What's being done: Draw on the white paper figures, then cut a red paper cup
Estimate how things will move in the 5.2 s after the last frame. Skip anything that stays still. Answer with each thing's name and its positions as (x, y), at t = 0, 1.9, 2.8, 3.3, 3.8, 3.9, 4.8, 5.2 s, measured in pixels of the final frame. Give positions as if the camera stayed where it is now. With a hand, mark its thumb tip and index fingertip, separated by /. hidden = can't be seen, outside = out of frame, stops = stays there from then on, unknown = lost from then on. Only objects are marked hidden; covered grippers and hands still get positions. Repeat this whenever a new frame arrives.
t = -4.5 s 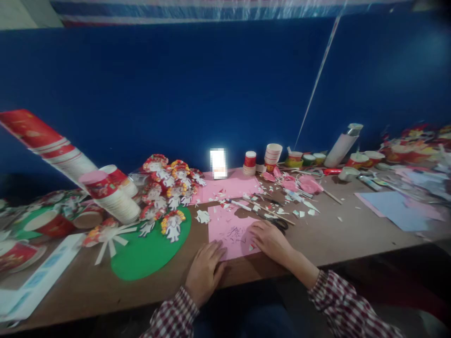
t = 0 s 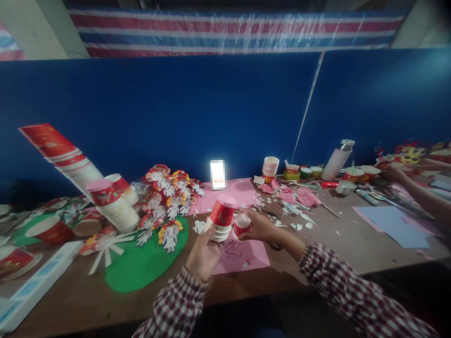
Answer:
red paper cup with white base: (242, 226) (242, 228) (241, 226) (238, 232) (229, 252) (226, 251) (228, 253) (224, 236)
short cup stack with pink top: (222, 219) (249, 176) stops
left hand: (214, 225)/(217, 219) (196, 255)/(195, 251) (203, 281)/(207, 273) (214, 276)/(214, 267) (215, 254)/(219, 252) (214, 255)/(216, 252) (220, 266)/(226, 258) (217, 242)/(220, 237)

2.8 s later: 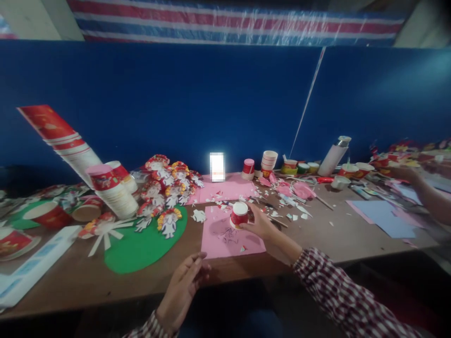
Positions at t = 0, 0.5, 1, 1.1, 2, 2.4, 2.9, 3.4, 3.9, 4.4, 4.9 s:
red paper cup with white base: (239, 215) (236, 219) (227, 236) (224, 236) (226, 237) (222, 223) (221, 199) (220, 202) (217, 207) stops
left hand: (202, 261)/(205, 255) (212, 256)/(212, 249) (214, 236)/(217, 236) (213, 237)/(215, 236) (218, 248)/(224, 241) (216, 227)/(218, 223) (213, 198)/(211, 198) (208, 199)/(208, 203) (200, 199)/(204, 200) (206, 201)/(207, 206) (198, 198)/(201, 200)
right hand: (240, 226)/(242, 203) (238, 230)/(239, 210) (233, 248)/(230, 224) (232, 253)/(230, 224) (238, 250)/(235, 226) (226, 233)/(225, 216) (221, 203)/(223, 193) (220, 206)/(222, 199) (220, 207)/(220, 201) stops

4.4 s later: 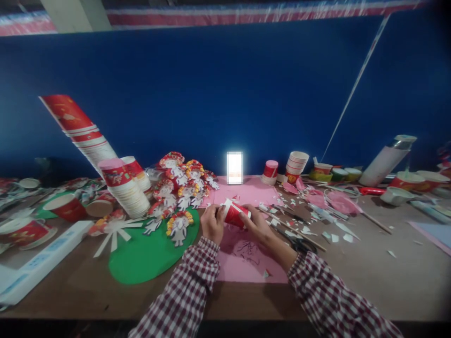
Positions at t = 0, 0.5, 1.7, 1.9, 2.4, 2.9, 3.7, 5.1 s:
red paper cup with white base: (236, 214) (233, 214) (247, 211) (249, 212) (255, 211) (249, 212) (260, 204) (253, 212)
left hand: (222, 206)/(223, 212) (212, 203)/(216, 205) (247, 222)/(246, 229) (252, 224)/(251, 236) (253, 222)/(249, 244) (254, 223)/(252, 234) (248, 223)/(240, 237) (244, 219)/(237, 236)
right hand: (240, 213)/(238, 209) (240, 214)/(238, 209) (258, 198)/(251, 206) (261, 196)/(251, 202) (270, 193)/(258, 201) (264, 196)/(249, 202) (270, 191)/(262, 196) (263, 194)/(256, 202)

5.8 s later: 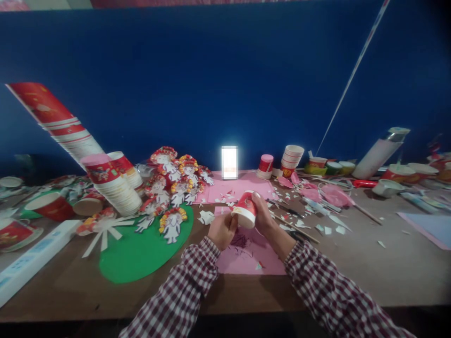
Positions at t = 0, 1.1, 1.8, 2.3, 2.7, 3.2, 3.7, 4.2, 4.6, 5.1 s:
left hand: (237, 214)/(237, 227) (237, 214)/(239, 214) (233, 214)/(231, 224) (237, 214)/(232, 209) (237, 218)/(237, 206) (231, 216)/(229, 220) (234, 213)/(230, 213) (231, 215)/(233, 221) (230, 215)/(228, 223) (231, 214)/(229, 223)
right hand: (252, 194)/(250, 199) (252, 194)/(247, 195) (252, 193)/(249, 195) (257, 191)/(253, 192) (247, 200)/(246, 193) (249, 198)/(248, 191) (255, 194)/(253, 187) (251, 198)/(247, 185) (249, 197)/(244, 190) (251, 195)/(246, 192)

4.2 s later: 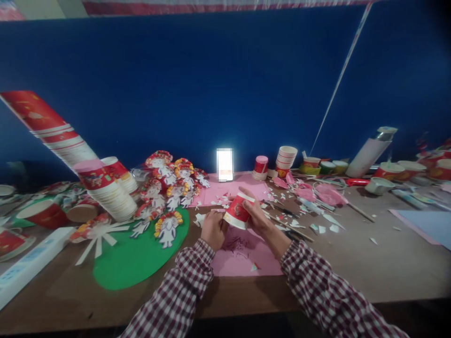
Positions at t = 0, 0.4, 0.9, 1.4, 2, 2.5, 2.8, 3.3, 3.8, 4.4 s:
red paper cup with white base: (238, 210) (238, 211) (238, 210) (242, 205) (226, 208) (228, 212) (226, 212) (227, 210) (224, 212) (229, 211)
left hand: (226, 217)/(228, 223) (225, 217)/(223, 225) (226, 217)/(224, 226) (220, 209)/(225, 211) (215, 204)/(217, 209) (218, 205)/(215, 210) (215, 204)/(215, 211) (209, 203)/(213, 208) (208, 203)/(211, 211) (219, 208)/(216, 218)
right hand: (245, 200)/(241, 187) (242, 199)/(238, 192) (245, 197)/(240, 194) (250, 195)/(246, 194) (226, 220)/(233, 201) (224, 223)/(227, 203) (224, 221)/(227, 203) (224, 220)/(228, 201) (222, 225)/(225, 203) (229, 215)/(232, 202)

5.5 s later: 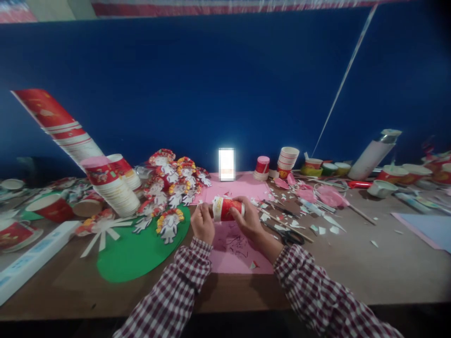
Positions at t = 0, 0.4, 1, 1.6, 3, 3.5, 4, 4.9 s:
left hand: (204, 203)/(212, 210) (225, 209)/(221, 213) (221, 207)/(217, 217) (206, 203)/(215, 208) (228, 211)/(224, 213) (223, 208)/(218, 215) (209, 204)/(217, 208) (227, 210)/(223, 211)
right hand: (233, 208)/(233, 201) (236, 205)/(236, 200) (233, 207)/(235, 202) (238, 202)/(238, 200) (228, 217)/(230, 196) (228, 218)/(228, 201) (233, 214)/(231, 197) (226, 217)/(232, 200)

